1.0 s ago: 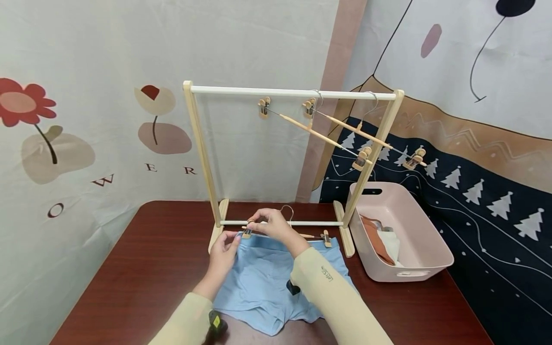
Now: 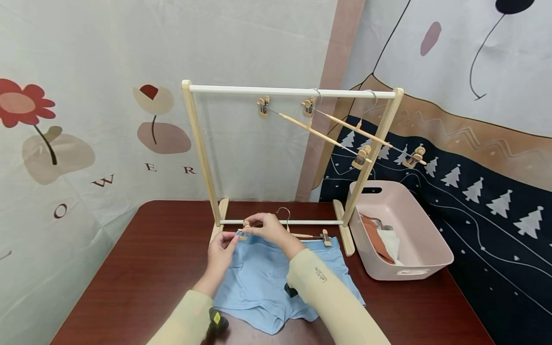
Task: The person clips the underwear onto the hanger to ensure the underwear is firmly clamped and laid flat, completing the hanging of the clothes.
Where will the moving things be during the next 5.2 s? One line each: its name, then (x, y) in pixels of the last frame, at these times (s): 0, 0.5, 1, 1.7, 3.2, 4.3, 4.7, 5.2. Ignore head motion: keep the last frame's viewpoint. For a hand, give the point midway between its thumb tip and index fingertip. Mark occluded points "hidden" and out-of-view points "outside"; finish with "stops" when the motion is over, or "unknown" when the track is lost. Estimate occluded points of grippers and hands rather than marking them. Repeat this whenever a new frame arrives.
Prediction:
light blue boxer briefs: (274, 281) (279, 279) (284, 280) (286, 280) (300, 284) (295, 279) stops
left hand: (229, 236) (225, 233) (224, 235) (223, 229) (308, 239) (313, 224) (314, 223) (312, 219)
right hand: (235, 227) (270, 220) (318, 238) (326, 243) (325, 246) (324, 244) (323, 241) (320, 238)

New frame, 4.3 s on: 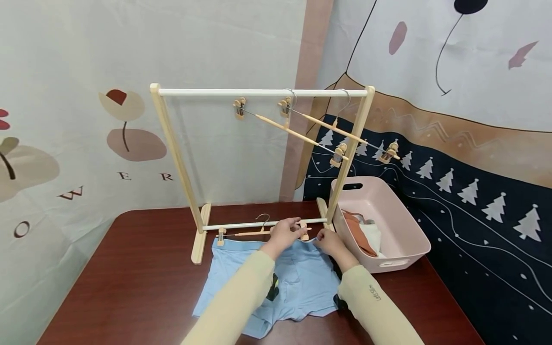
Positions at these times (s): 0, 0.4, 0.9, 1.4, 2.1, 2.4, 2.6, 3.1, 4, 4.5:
right hand: (309, 243) (307, 240) (304, 238) (304, 237) (304, 238) (305, 240) (305, 240) (304, 234) (305, 231) (305, 229)

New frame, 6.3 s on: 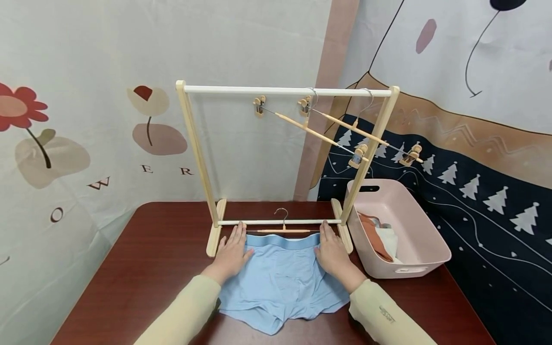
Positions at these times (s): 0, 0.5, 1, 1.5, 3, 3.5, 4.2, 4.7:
light blue boxer briefs: (283, 280) (283, 280) (277, 280) (277, 280) (272, 273) (276, 244) (280, 200) (263, 175)
wooden clip hanger: (284, 231) (283, 233) (283, 233) (283, 234) (279, 223) (282, 201) (280, 159) (268, 125)
right hand: (311, 238) (308, 238) (305, 233) (288, 233) (273, 222) (274, 200) (270, 156) (260, 121)

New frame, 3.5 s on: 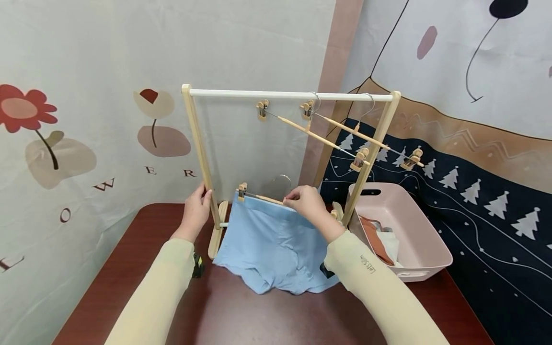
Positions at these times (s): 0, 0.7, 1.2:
light blue boxer briefs: (278, 245) (283, 202) (267, 177)
wooden clip hanger: (284, 203) (283, 161) (271, 128)
right hand: (276, 202) (273, 158) (264, 124)

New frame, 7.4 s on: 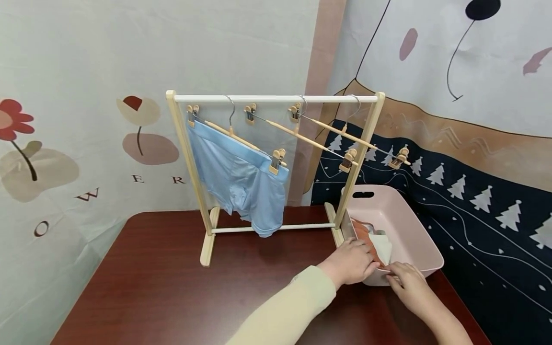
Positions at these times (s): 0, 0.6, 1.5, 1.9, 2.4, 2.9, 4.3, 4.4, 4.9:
orange underwear with white waistband: (373, 243) (373, 244) (374, 241) (374, 243) (374, 242) (374, 239) (282, 279) (279, 282) (274, 287)
left hand: (370, 266) (371, 266) (373, 254) (357, 238) (352, 236) (349, 223) (267, 251) (259, 256) (242, 278)
right hand: (379, 278) (386, 278) (384, 276) (384, 277) (383, 277) (383, 279) (381, 278) (380, 274) (323, 273)

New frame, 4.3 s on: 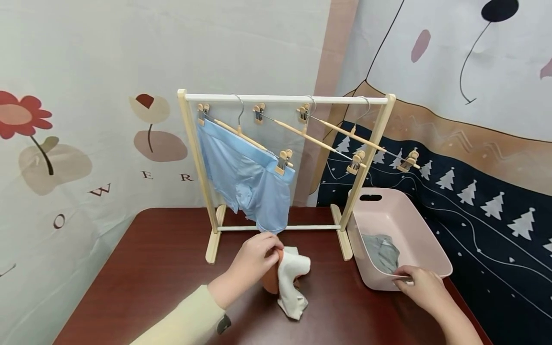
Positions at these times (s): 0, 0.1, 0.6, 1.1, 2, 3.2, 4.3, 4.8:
orange underwear with white waistband: (287, 278) (284, 280) (280, 286) (279, 287) (284, 274) (273, 266) (289, 256) (289, 263)
left hand: (272, 251) (265, 255) (247, 276) (258, 268) (245, 267) (228, 242) (221, 236) (226, 240)
right hand: (387, 281) (386, 277) (328, 274) (282, 303) (309, 270) (318, 259) (347, 224) (339, 227)

